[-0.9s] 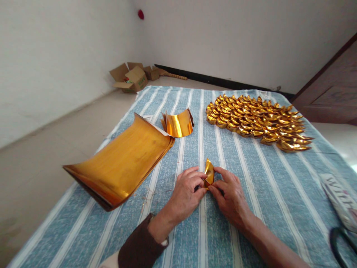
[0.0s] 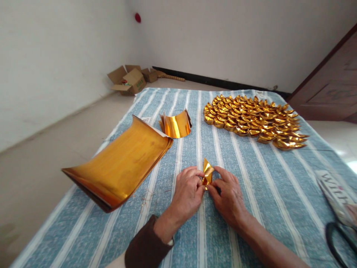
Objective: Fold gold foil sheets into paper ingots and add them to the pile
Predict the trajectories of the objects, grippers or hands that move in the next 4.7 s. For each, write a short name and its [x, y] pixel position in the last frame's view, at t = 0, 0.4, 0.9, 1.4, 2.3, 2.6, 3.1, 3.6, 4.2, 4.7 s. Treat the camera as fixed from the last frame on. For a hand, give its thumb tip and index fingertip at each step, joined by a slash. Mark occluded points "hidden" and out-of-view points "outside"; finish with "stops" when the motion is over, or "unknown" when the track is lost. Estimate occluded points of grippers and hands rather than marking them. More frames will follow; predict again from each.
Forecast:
small folded gold foil piece: [207, 174] [207, 174] [208, 173] [208, 173] [207, 172] [208, 173] [201, 186] [199, 177] [201, 175] [202, 175]
left hand: [201, 186]/[202, 192] [203, 185]/[203, 188] [204, 183]/[205, 187] [202, 180]/[203, 187] [200, 180]/[199, 185] [194, 169]/[196, 169] [203, 177]/[203, 180] [197, 173]/[196, 174] [199, 175]/[198, 174] [201, 175]/[199, 174]
right hand: [210, 183]/[210, 189] [211, 182]/[209, 188] [212, 180]/[208, 185] [211, 181]/[208, 186] [211, 180]/[209, 185] [212, 180]/[212, 186] [205, 198]/[201, 197] [206, 191]/[203, 192] [210, 181]/[208, 188] [211, 179]/[209, 186]

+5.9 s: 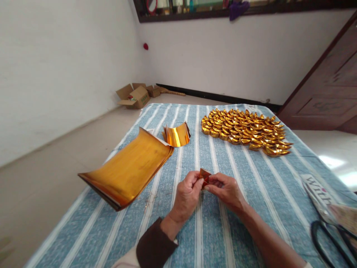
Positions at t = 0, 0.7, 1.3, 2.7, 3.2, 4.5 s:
left hand: [203, 180]/[205, 176] [203, 176]/[202, 173] [203, 177]/[201, 186] [205, 176]/[203, 184] [204, 178]/[201, 186] [200, 176]/[201, 183]
right hand: [205, 186]/[206, 184] [202, 186]/[207, 192] [202, 186]/[207, 192] [202, 187]/[205, 194] [202, 187]/[205, 193] [201, 191]/[201, 185]

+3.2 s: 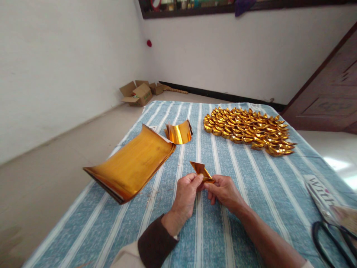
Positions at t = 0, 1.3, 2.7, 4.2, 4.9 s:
small folded gold foil piece: [202, 173] [201, 172] [204, 188] [202, 183] [202, 183]
left hand: [206, 175]/[202, 183] [201, 173]/[202, 180] [203, 187]/[205, 186] [200, 184]/[202, 178] [199, 184]/[201, 181]
right hand: [203, 184]/[206, 190] [202, 187]/[202, 182] [208, 192]/[205, 195] [205, 185]/[207, 191] [206, 185]/[207, 187]

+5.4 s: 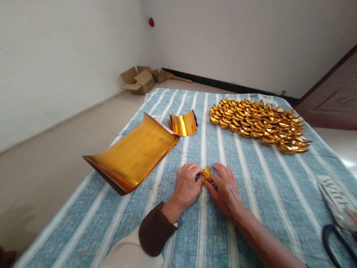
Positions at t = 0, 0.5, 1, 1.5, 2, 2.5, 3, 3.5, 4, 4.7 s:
left hand: [202, 178]/[205, 176] [200, 179]/[204, 176] [201, 177]/[203, 175] [200, 177]/[203, 176] [198, 178]/[202, 175] [199, 176]/[202, 175] [206, 181]/[206, 174] [208, 177]/[207, 174] [210, 176]/[206, 174] [209, 172]/[207, 173]

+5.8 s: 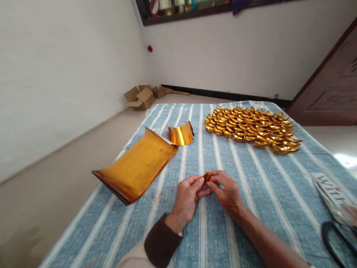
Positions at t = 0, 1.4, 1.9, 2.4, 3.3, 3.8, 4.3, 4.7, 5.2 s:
small folded gold foil piece: [207, 178] [206, 180] [207, 178] [206, 179] [205, 182] [208, 187] [208, 193] stops
left hand: [206, 178]/[207, 179] [205, 178]/[206, 176] [204, 178]/[204, 180] [206, 181]/[206, 183] [208, 182]/[208, 186] [207, 187]/[211, 180] [208, 191]/[213, 183] [206, 193]/[215, 191] [207, 191]/[209, 192]
right hand: [209, 182]/[207, 186] [208, 182]/[207, 181] [208, 179]/[209, 182] [208, 179]/[209, 182] [207, 181]/[208, 186] [209, 181]/[207, 194] [210, 187]/[213, 198] [214, 186]/[219, 196] [213, 184]/[218, 193]

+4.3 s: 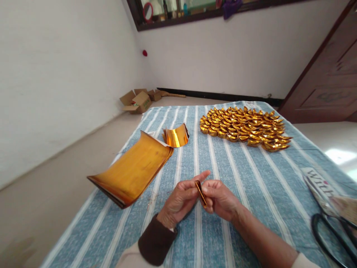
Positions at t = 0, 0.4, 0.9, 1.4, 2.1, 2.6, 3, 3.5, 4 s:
small folded gold foil piece: [201, 193] [203, 193] [203, 191] [202, 188] [201, 185] [201, 183] [196, 178] stops
left hand: [201, 190]/[207, 183] [199, 193]/[208, 190] [200, 190]/[202, 192] [197, 188]/[200, 191] [197, 188]/[199, 187] [197, 186]/[198, 185] [194, 180]/[194, 181] [195, 181]/[194, 181] [196, 183]/[194, 181]
right hand: [202, 186]/[207, 197] [206, 186]/[212, 195] [206, 184]/[211, 192] [207, 183]/[209, 192] [205, 181]/[209, 191] [205, 180]/[208, 189] [206, 182]/[204, 176] [201, 191]/[196, 183] [204, 191]/[196, 186]

